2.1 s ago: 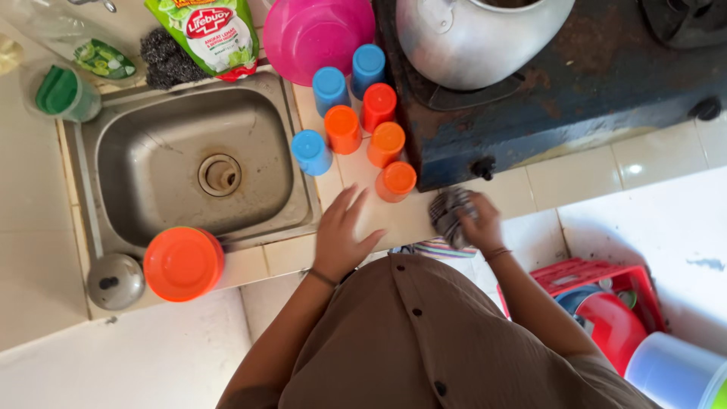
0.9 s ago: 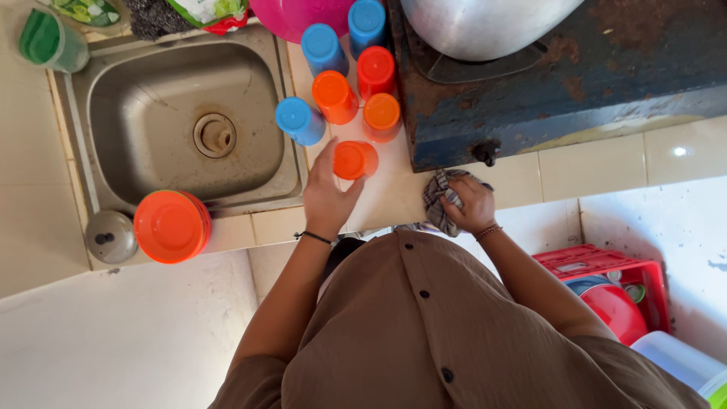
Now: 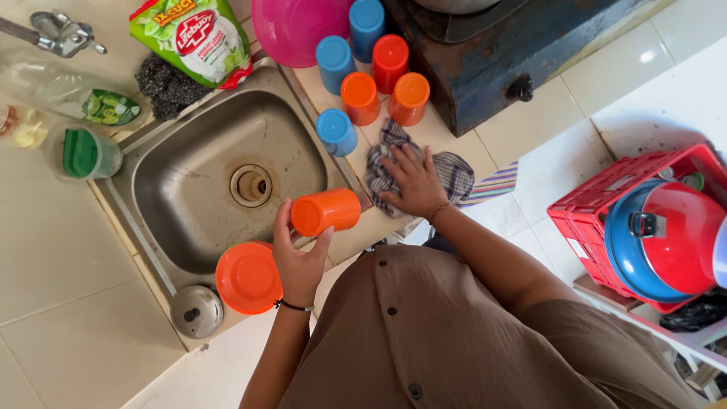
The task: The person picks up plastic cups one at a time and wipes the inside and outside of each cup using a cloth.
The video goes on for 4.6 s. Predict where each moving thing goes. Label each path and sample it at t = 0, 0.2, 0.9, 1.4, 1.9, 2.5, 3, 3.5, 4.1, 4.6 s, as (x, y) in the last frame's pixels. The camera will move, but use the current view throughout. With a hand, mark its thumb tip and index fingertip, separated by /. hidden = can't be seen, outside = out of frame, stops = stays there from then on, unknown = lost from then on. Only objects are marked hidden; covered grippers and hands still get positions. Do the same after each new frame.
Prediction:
orange plastic cup: (326, 212) (332, 212) (344, 192) (358, 173) (334, 170) (356, 164) (358, 196) (354, 209) (349, 222) (385, 183)
grey checked cloth: (416, 173) (435, 174) (484, 198) (386, 195) (359, 200) (389, 188) (388, 208) (363, 218) (374, 224) (431, 185)
left hand: (328, 228)/(289, 199) (332, 229)/(293, 197) (329, 192)/(296, 151) (368, 189)/(352, 148) (343, 180)/(330, 139) (330, 177)/(336, 155) (345, 216)/(363, 169) (366, 214)/(372, 189) (390, 250)/(354, 202) (413, 204)/(375, 153)
right hand: (379, 200)/(379, 162) (401, 191)/(415, 154) (509, 170)/(488, 161) (375, 200)/(386, 148) (361, 222)/(377, 165) (383, 194)/(392, 140) (391, 167)/(380, 149) (342, 243)/(319, 208) (353, 232)/(338, 197) (427, 169)/(402, 139)

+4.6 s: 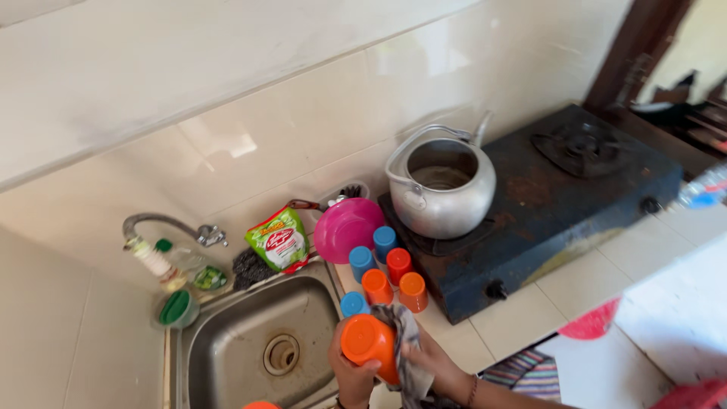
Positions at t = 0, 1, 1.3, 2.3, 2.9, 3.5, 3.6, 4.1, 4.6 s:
orange plastic cup: (371, 348) (386, 349) (415, 355) outside (352, 378) (344, 372) (329, 349) (326, 347) (306, 388)
grey checked cloth: (409, 354) (416, 350) (434, 343) (350, 382) (392, 379) (373, 371) (343, 378) (337, 375) outside
left hand: (379, 357)/(362, 319) (399, 340)/(367, 330) (407, 350)/(379, 329) (370, 398)/(354, 359) (360, 382)/(352, 346) (348, 370)/(327, 335) (338, 354)/(322, 330) (327, 358)/(324, 333) (280, 385)/(292, 351)
right hand: (403, 338)/(389, 315) (416, 373)/(397, 321) (409, 316)/(394, 336) outside/(327, 394) (379, 356)/(371, 343) (363, 342)/(348, 340) (342, 388)/(351, 341) (335, 402)/(333, 347) (356, 370)/(347, 379)

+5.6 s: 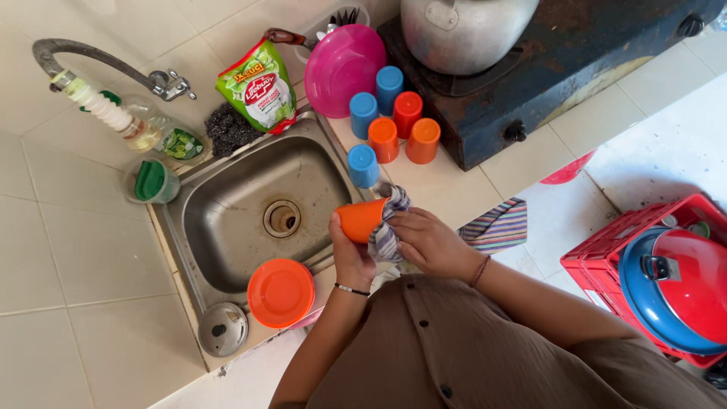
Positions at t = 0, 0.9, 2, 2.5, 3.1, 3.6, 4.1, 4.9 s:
orange plastic cup: (361, 220) (384, 198) (414, 181) (398, 217) (402, 220) (443, 212) (467, 197) (463, 196)
grey checked cloth: (387, 227) (432, 203) (459, 158) (437, 203) (429, 248) (476, 195) (481, 191) (490, 184)
left hand: (331, 215)/(359, 208) (357, 193)/(382, 184) (387, 176)/(391, 159) (368, 213)/(375, 199) (378, 221)/(374, 197) (413, 197)/(429, 195) (454, 197)/(438, 191) (434, 189)/(441, 189)
right hand: (400, 251)/(389, 228) (457, 223)/(449, 187) (444, 208)/(435, 186) (413, 239)/(410, 221) (410, 221)/(406, 222) (464, 235)/(467, 208) (482, 201)/(467, 199) (486, 216)/(471, 195)

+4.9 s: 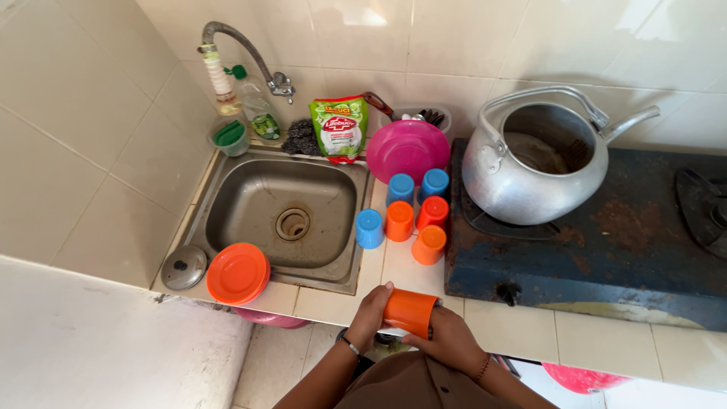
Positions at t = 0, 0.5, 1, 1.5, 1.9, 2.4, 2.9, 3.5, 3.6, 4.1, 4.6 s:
orange plastic cup: (409, 312) (407, 307) (402, 300) (408, 290) (403, 291) (394, 301) (336, 276) (319, 258) (323, 261) (321, 291) (311, 291)
grey checked cloth: (434, 322) (431, 318) (428, 311) (431, 306) (429, 300) (417, 307) (384, 293) (371, 316) (360, 313) (375, 286) (324, 286)
left hand: (389, 286)/(399, 293) (392, 279)/(398, 285) (391, 275)/(392, 275) (389, 265)/(395, 266) (401, 286)/(390, 256) (386, 338)/(409, 278) (329, 304)/(346, 256) (312, 286)/(324, 237) (317, 283)/(333, 240) (295, 290)/(344, 264) (291, 266)/(341, 266)
right hand: (407, 342)/(415, 316) (409, 337)/(411, 310) (406, 329)/(411, 307) (408, 315)/(411, 295) (406, 320)/(414, 302) (397, 321)/(395, 310) (403, 303)/(395, 307) (422, 332)/(417, 314) (404, 338)/(418, 304) (378, 278)/(395, 262) (305, 284)/(323, 272)

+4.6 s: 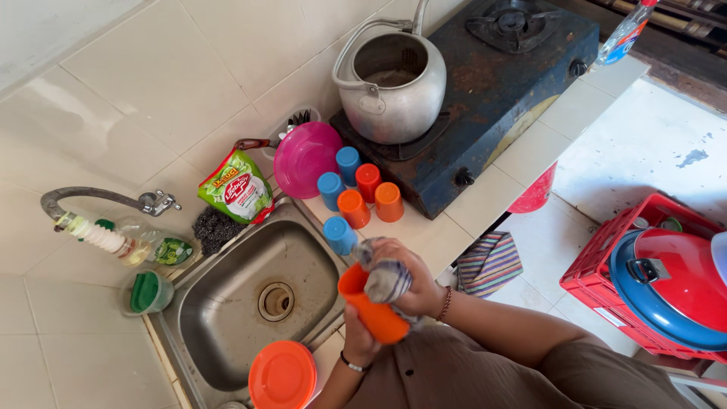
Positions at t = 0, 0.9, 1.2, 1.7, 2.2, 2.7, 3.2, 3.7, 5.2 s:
orange plastic cup: (373, 304) (388, 289) (375, 299) (360, 264) (375, 277) (408, 286) (407, 309) (367, 298) (498, 189)
grey checked cloth: (386, 277) (394, 266) (393, 287) (403, 271) (444, 255) (400, 263) (421, 277) (481, 286) (558, 208)
left hand: (342, 305)/(368, 267) (373, 294)/(373, 259) (375, 304)/(378, 264) (341, 270)/(378, 259) (399, 292)/(365, 260) (434, 304)/(398, 259) (426, 326)/(401, 280) (391, 315)/(356, 282) (508, 214)/(491, 173)
right hand: (372, 294)/(375, 269) (390, 278)/(390, 254) (381, 309)/(387, 284) (380, 310)/(379, 295) (445, 222)/(452, 204) (444, 336)/(417, 292) (422, 339)/(420, 319) (483, 277)/(478, 270) (557, 202)/(552, 204)

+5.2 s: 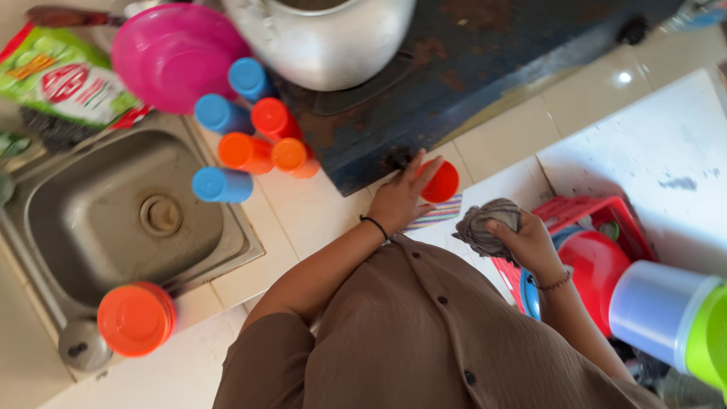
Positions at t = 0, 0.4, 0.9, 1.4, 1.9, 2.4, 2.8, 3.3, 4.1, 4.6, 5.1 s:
grey checked cloth: (488, 228) (479, 232) (435, 250) (367, 273) (171, 262) (246, 276) (268, 273) (269, 251) (255, 245) (312, 241) (352, 233)
blue plastic cup: (222, 185) (222, 185) (222, 185) (205, 182) (149, 232) (171, 251) (200, 191) (252, 230) (240, 212) (276, 250) (325, 262)
left hand: (433, 210)/(436, 157) (422, 220)/(431, 169) (258, 190)/(196, 166) (215, 190)/(175, 160) (171, 244)/(144, 203) (109, 238)/(147, 198) (143, 194)/(191, 179) (207, 209)/(245, 207) (202, 206)/(233, 195) (183, 257)/(196, 232) (205, 357)/(200, 317)
right hand: (490, 224)/(487, 217) (484, 224)/(479, 219) (433, 246)/(434, 241) (367, 266)/(373, 265) (169, 302)/(154, 259) (230, 222)/(229, 213) (274, 274)/(277, 240) (213, 295)/(241, 255) (256, 276)/(268, 235) (291, 277)/(296, 255) (348, 282)/(341, 261)

